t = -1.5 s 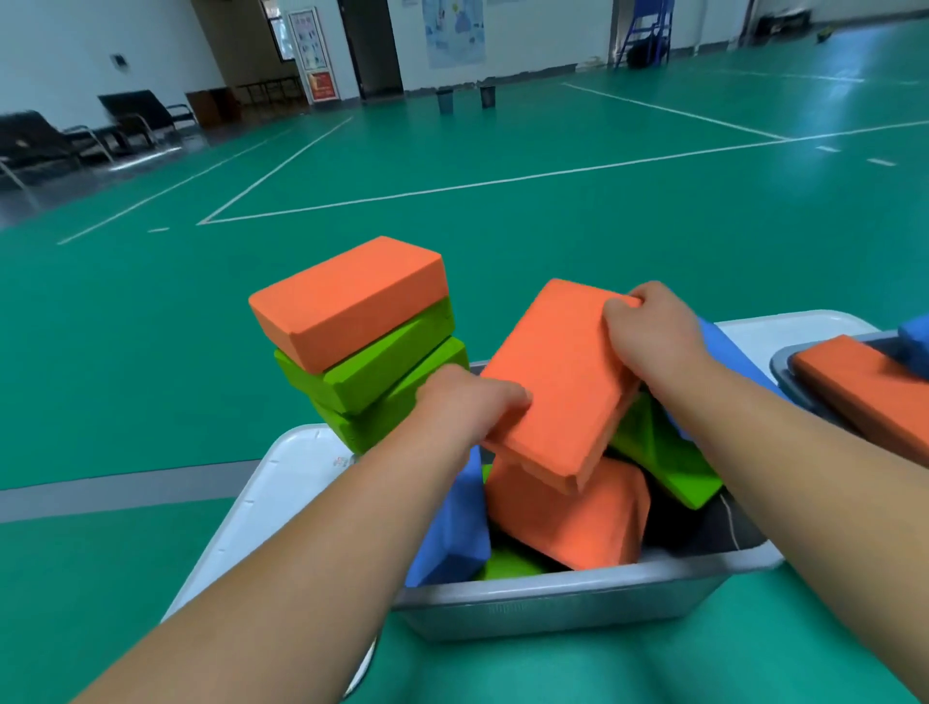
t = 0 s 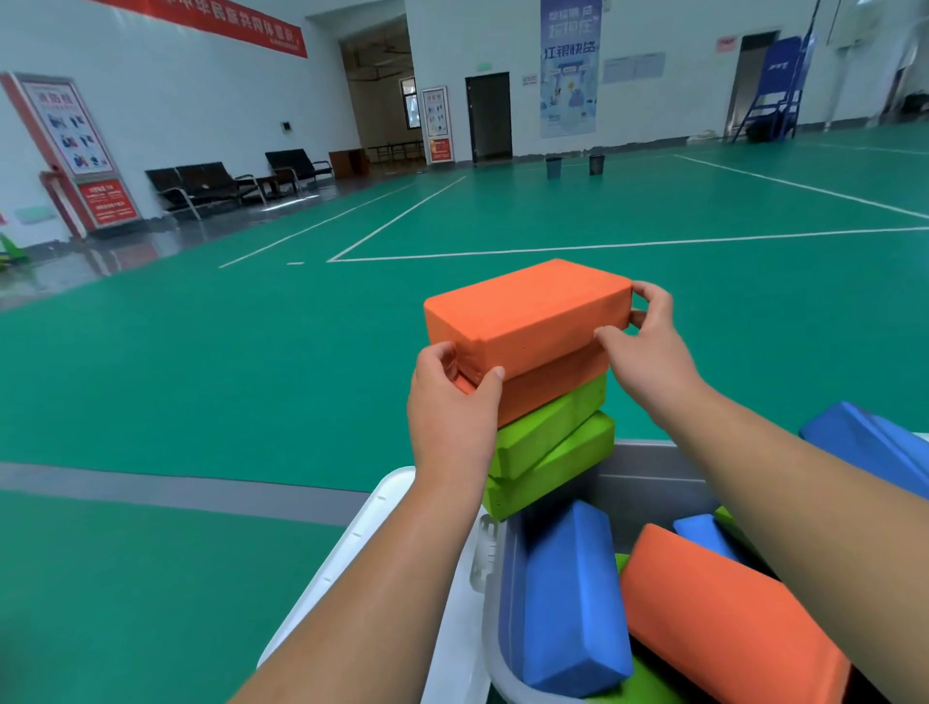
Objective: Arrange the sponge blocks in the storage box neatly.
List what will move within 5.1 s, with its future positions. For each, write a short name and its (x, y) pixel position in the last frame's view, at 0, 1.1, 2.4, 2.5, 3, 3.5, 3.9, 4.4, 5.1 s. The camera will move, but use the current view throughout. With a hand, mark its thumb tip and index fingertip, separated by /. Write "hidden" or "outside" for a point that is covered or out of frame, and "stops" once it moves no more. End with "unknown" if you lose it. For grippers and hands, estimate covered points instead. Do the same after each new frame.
orange sponge block: (528, 314) (509, 321) stops
blue sponge block: (575, 595) (575, 595) (575, 595) (578, 597) (577, 574) (578, 575) (574, 572) (572, 563) (559, 546)
blue sponge block: (871, 450) (871, 450) (893, 473) (894, 472) (784, 469) (808, 474) stops
orange sponge block: (730, 617) (730, 617) (730, 617) (730, 617) (730, 617) (730, 617) (727, 659) (712, 639) (712, 639)
left hand: (499, 366)/(456, 344) (484, 422)/(441, 409) (660, 606)/(649, 603) (641, 604)/(628, 597) (645, 654)/(588, 543) (612, 693)/(606, 580) (590, 591)/(568, 547) (576, 572)/(547, 572) (586, 615)/(535, 519)
right hand: (604, 328)/(633, 286) (606, 367)/(632, 340) (886, 559)/outside (894, 548)/outside (841, 525)/(850, 464) (689, 579)/(686, 585) (653, 603)/(639, 580) (601, 594)/(599, 536) (596, 511)/(600, 510)

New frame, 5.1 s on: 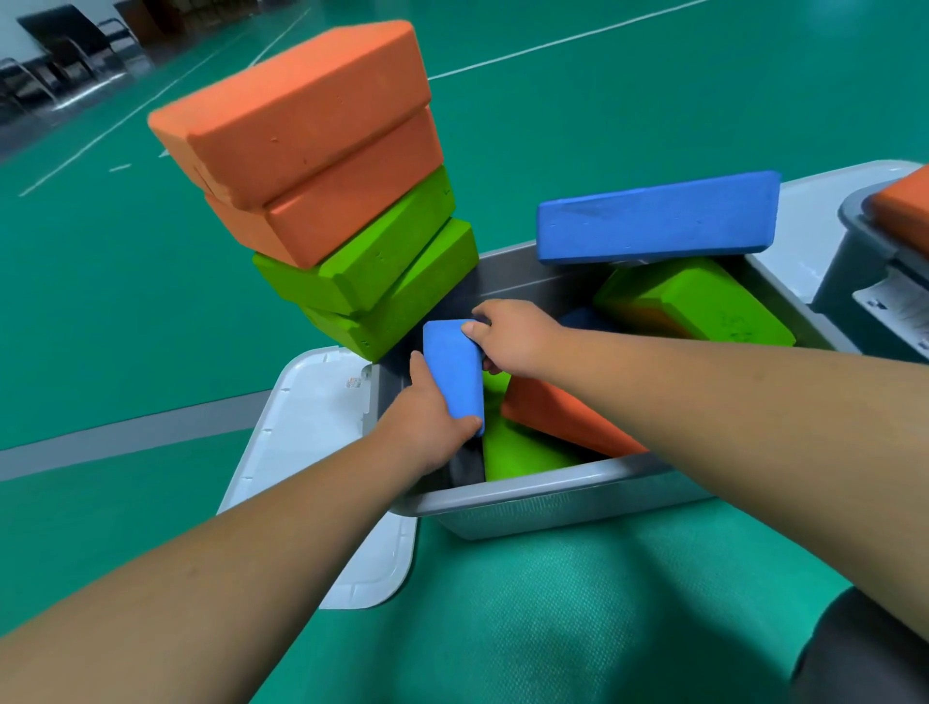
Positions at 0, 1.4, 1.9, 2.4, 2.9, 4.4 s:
left hand: (473, 420)/(411, 351) (463, 417)/(431, 410) (449, 407)/(415, 352) (432, 408)/(430, 354) (426, 394)/(431, 342) (414, 392)/(427, 343)
right hand: (467, 324)/(477, 324) (440, 354)/(457, 336) (427, 333)/(445, 316) (451, 371)/(444, 321) (451, 362)/(446, 317) (451, 392)/(466, 350)

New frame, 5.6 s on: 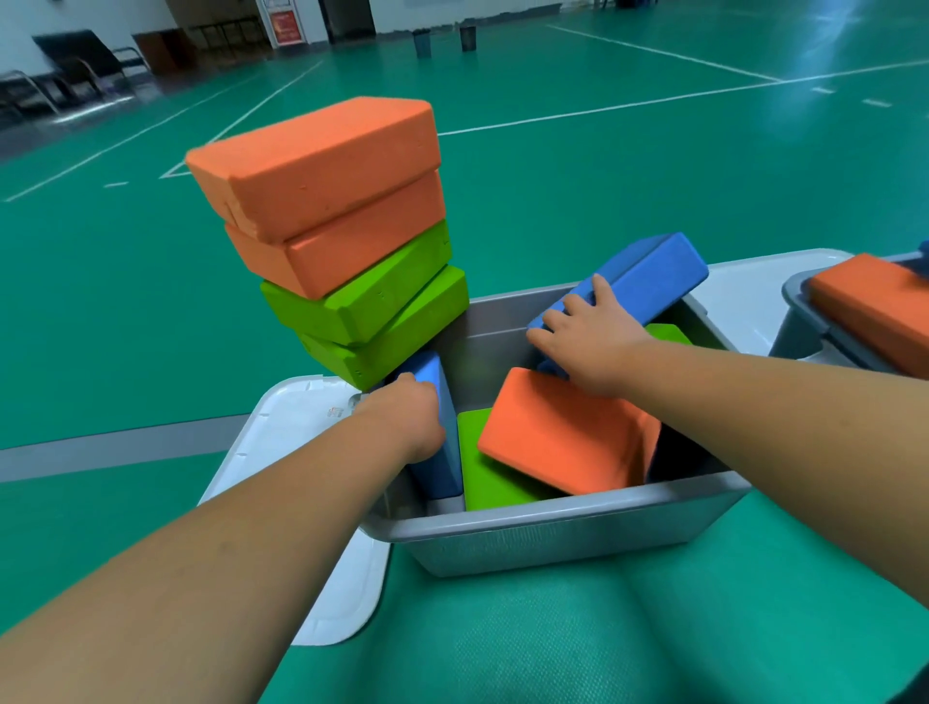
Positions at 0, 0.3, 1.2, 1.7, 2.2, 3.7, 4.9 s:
blue sponge block: (437, 418) (432, 443) hidden hidden hidden (426, 369) (426, 369)
blue sponge block: (627, 292) (494, 250) (457, 394) (430, 403) (425, 423) (419, 456) (432, 452)
left hand: (430, 416)/(419, 404) (450, 350)/(424, 347) (440, 294)/(424, 338) (424, 288)/(436, 328) (435, 395)/(401, 336) (407, 458)/(408, 374) (418, 482)/(394, 444)
right hand: (567, 359)/(544, 328) (492, 296)/(504, 222) (464, 284)/(499, 323) (443, 296)/(451, 311) (426, 390)/(414, 371) (401, 405)/(455, 391) (470, 447)/(439, 418)

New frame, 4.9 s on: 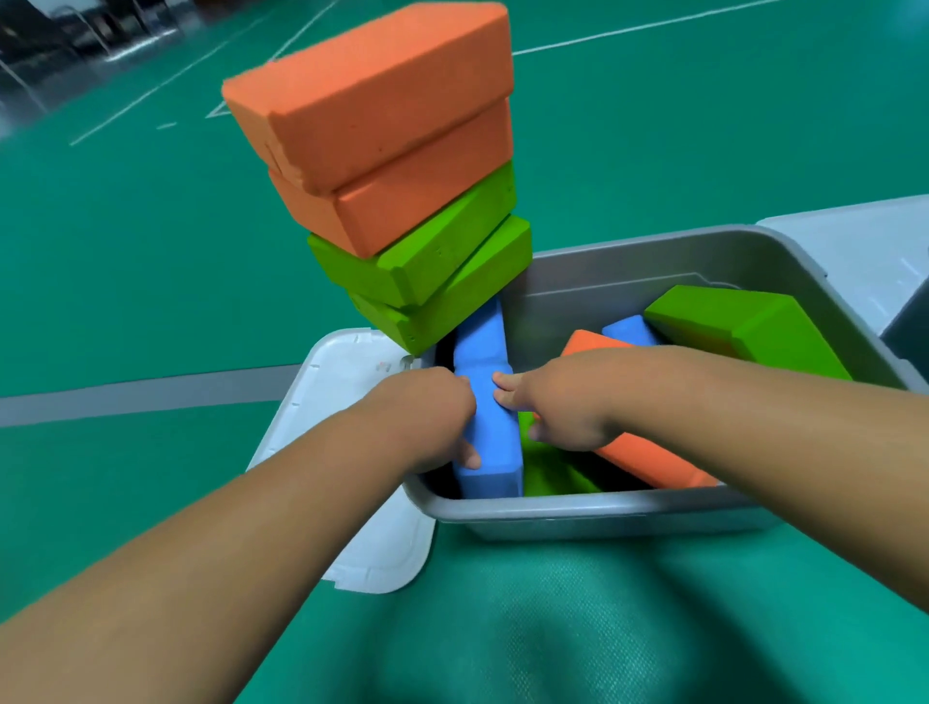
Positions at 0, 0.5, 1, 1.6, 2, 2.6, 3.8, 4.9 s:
blue sponge block: (489, 430) (489, 436) (495, 437) (497, 445) (500, 446) (496, 453) (512, 445) (506, 436)
orange sponge block: (639, 421) (639, 421) (639, 421) (627, 424) (636, 321) (766, 247) (778, 256) (778, 256)
green sponge block: (555, 464) (555, 464) (555, 464) (555, 464) (555, 464) (555, 464) (574, 444) (593, 429)
left hand: (474, 461)/(448, 418) (476, 461)/(470, 419) (487, 465)/(471, 441) (520, 428)/(490, 388) (523, 426)/(493, 380) (511, 416)/(509, 400) (518, 476)/(514, 364) (515, 479)/(509, 364)
right hand: (531, 428)/(496, 392) (558, 413)/(490, 397) (553, 411)/(504, 409) (613, 419)/(623, 359) (622, 298)/(666, 253) (784, 239)/(819, 271) (546, 424)/(556, 372) (552, 384)/(588, 313)

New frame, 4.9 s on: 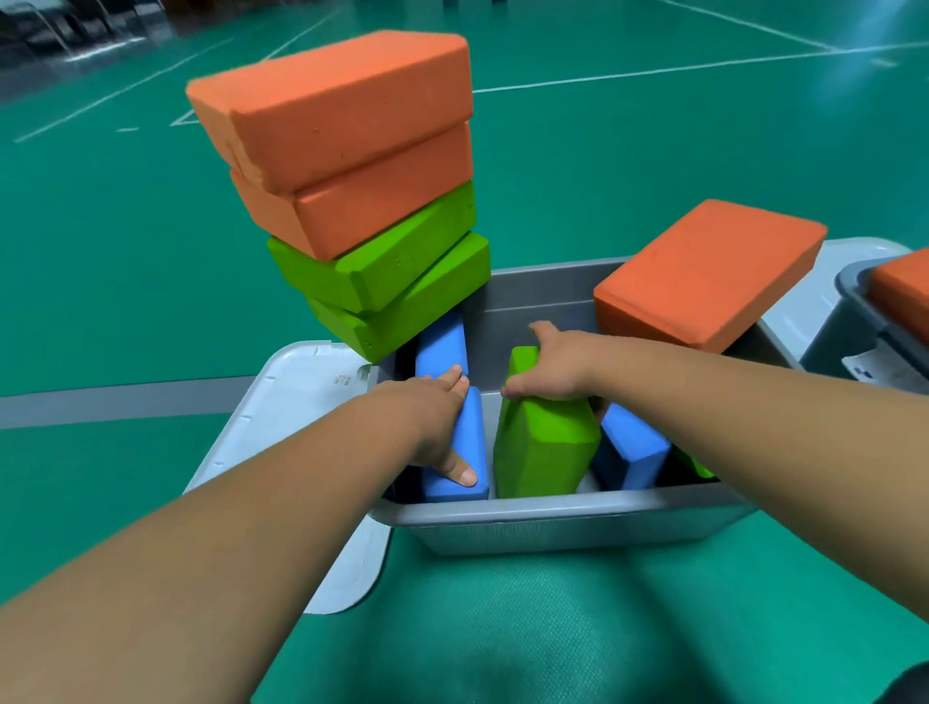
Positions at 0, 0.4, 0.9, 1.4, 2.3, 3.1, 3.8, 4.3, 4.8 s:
blue sponge block: (462, 443) (456, 440) (458, 440) (452, 440) (443, 474) stops
orange sponge block: (710, 276) (710, 276) (710, 276) (710, 276) (705, 275) (578, 243) (573, 325) (523, 298) (503, 329)
green sponge block: (541, 430) (507, 445) (494, 448) (492, 456) (520, 449) (513, 449) (512, 456) (511, 451) (502, 443)
left hand: (468, 482)/(465, 371) (465, 480)/(452, 379) (435, 504)/(432, 410) (431, 505)/(426, 407) (515, 462)/(482, 400) (507, 459)/(488, 371) (506, 463)/(488, 375) (504, 470)/(498, 383) (504, 461)/(496, 381)
right hand: (506, 391)/(542, 325) (482, 397)/(494, 362) (476, 436)/(497, 370) (469, 445)/(489, 379) (655, 362)/(658, 281) (572, 255)/(559, 212) (565, 289)/(576, 245) (526, 255)/(567, 229) (502, 317)/(517, 316)

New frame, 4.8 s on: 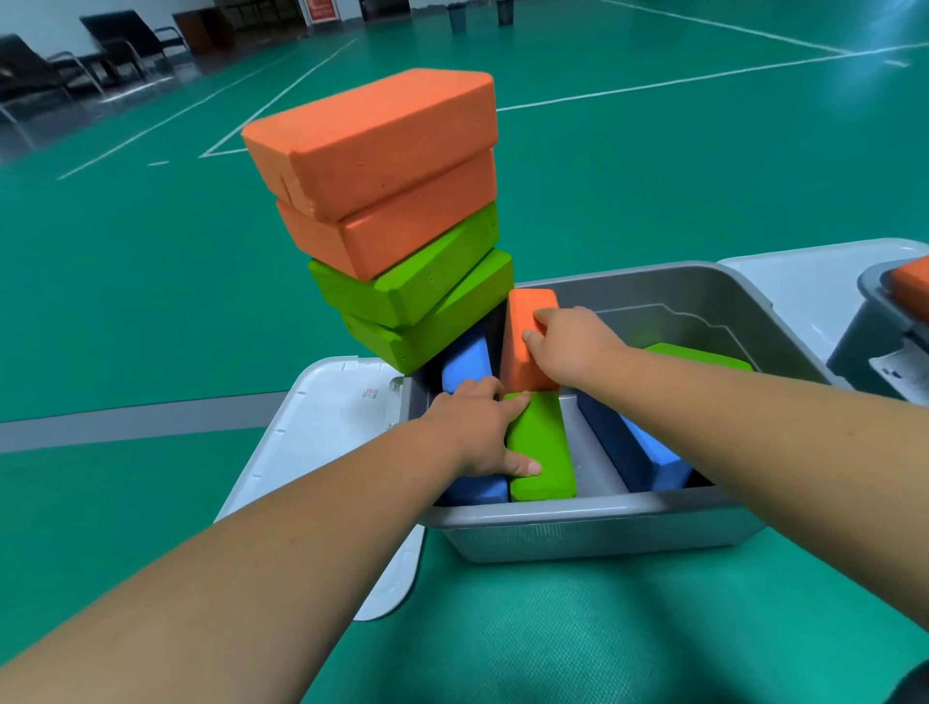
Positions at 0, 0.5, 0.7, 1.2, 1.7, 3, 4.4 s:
orange sponge block: (530, 340) (512, 351) (509, 351) (520, 350) stops
green sponge block: (700, 363) (700, 363) (700, 363) (709, 409) (729, 382) (599, 442) (600, 438)
blue sponge block: (639, 443) (639, 443) (639, 443) (639, 443) (639, 443) (639, 443) (655, 389)
left hand: (537, 466)/(525, 390) (530, 465)/(522, 391) (527, 465)/(520, 393) (531, 471)/(519, 398) (562, 473)/(528, 384) (558, 474)/(523, 399) (554, 470)/(584, 402)
right hand: (529, 328)/(543, 327) (521, 361)/(517, 338) (517, 361)/(511, 341) (661, 364)/(674, 354) (686, 344)/(723, 310) (569, 388)/(577, 387) (622, 372)/(659, 371)

